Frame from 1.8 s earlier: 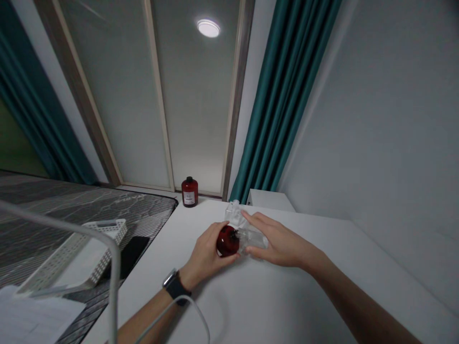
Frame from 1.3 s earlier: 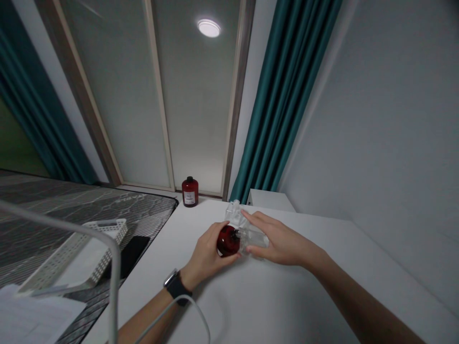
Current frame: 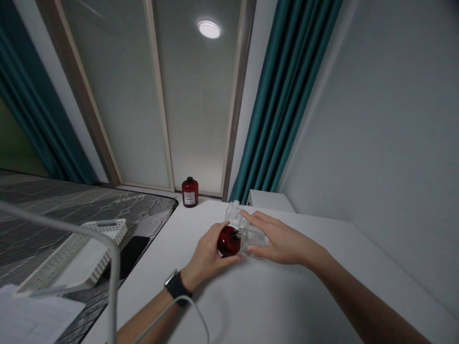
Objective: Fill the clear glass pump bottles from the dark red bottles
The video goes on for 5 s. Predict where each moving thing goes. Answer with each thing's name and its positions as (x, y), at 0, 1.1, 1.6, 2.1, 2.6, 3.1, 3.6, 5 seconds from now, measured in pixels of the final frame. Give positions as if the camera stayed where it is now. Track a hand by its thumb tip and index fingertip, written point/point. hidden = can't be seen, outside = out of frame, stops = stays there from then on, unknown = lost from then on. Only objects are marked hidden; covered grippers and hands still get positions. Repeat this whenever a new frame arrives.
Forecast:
right hand: (248, 250)/(239, 211) (248, 249)/(238, 212) (248, 248)/(239, 211) (250, 249)/(243, 217) (250, 248)/(243, 219) (250, 248)/(241, 218) (249, 245)/(239, 214) (251, 245)/(245, 223)

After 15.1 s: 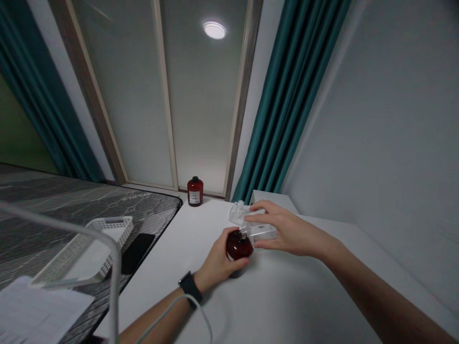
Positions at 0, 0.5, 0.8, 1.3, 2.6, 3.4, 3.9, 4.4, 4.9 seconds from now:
left hand: (247, 261)/(239, 230) (247, 260)/(240, 230) (247, 260)/(240, 230) (247, 260)/(240, 230) (248, 261)/(240, 230) (240, 247)/(240, 230) (235, 238)/(240, 227) (242, 238)/(242, 232) (242, 238)/(240, 235)

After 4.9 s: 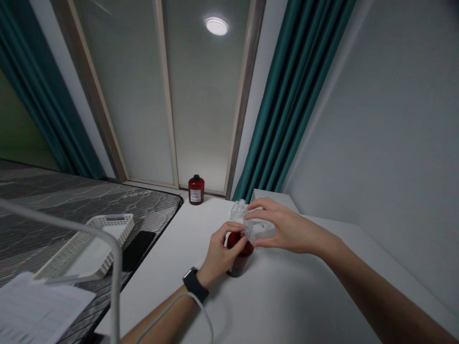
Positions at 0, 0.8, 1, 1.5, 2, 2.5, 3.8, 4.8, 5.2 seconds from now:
clear square glass bottle: (260, 228) (259, 228) (259, 226) (261, 227) (260, 225) (261, 224) (257, 221) (254, 219) (253, 219)
left hand: (243, 237)/(242, 233) (243, 236)/(241, 234) (243, 237)/(241, 233) (243, 237)/(241, 233) (243, 237)/(241, 233) (239, 240)/(242, 229) (232, 239)/(241, 221) stops
right hand: (252, 245)/(242, 223) (251, 242)/(242, 223) (252, 243)/(244, 213) (258, 241)/(254, 206) (258, 239)/(266, 210) (259, 237)/(266, 211) (258, 233)/(259, 207) (255, 232)/(254, 205) (254, 232)/(252, 205)

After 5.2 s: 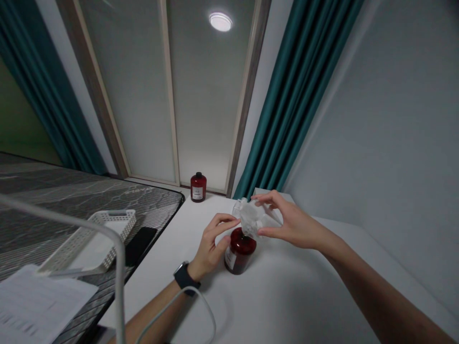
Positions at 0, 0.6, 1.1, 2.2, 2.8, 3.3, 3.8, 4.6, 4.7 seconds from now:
uncapped dark red bottle: (241, 250) (241, 250) (241, 250) (241, 250) (247, 229) (251, 225) stops
clear square glass bottle: (256, 218) (254, 216) (255, 214) (244, 196) (243, 191) (254, 190) (256, 194) stops
left hand: (232, 237)/(242, 222) (232, 237)/(242, 221) (232, 221)/(238, 211) (239, 205)/(239, 184) (239, 201)/(238, 179) (248, 202)/(248, 177) (250, 208)/(253, 182) stops
right hand: (257, 230)/(255, 204) (257, 230)/(257, 204) (268, 217)/(265, 199) (257, 246)/(248, 219) (247, 244)/(240, 215) (259, 208)/(261, 179) stops

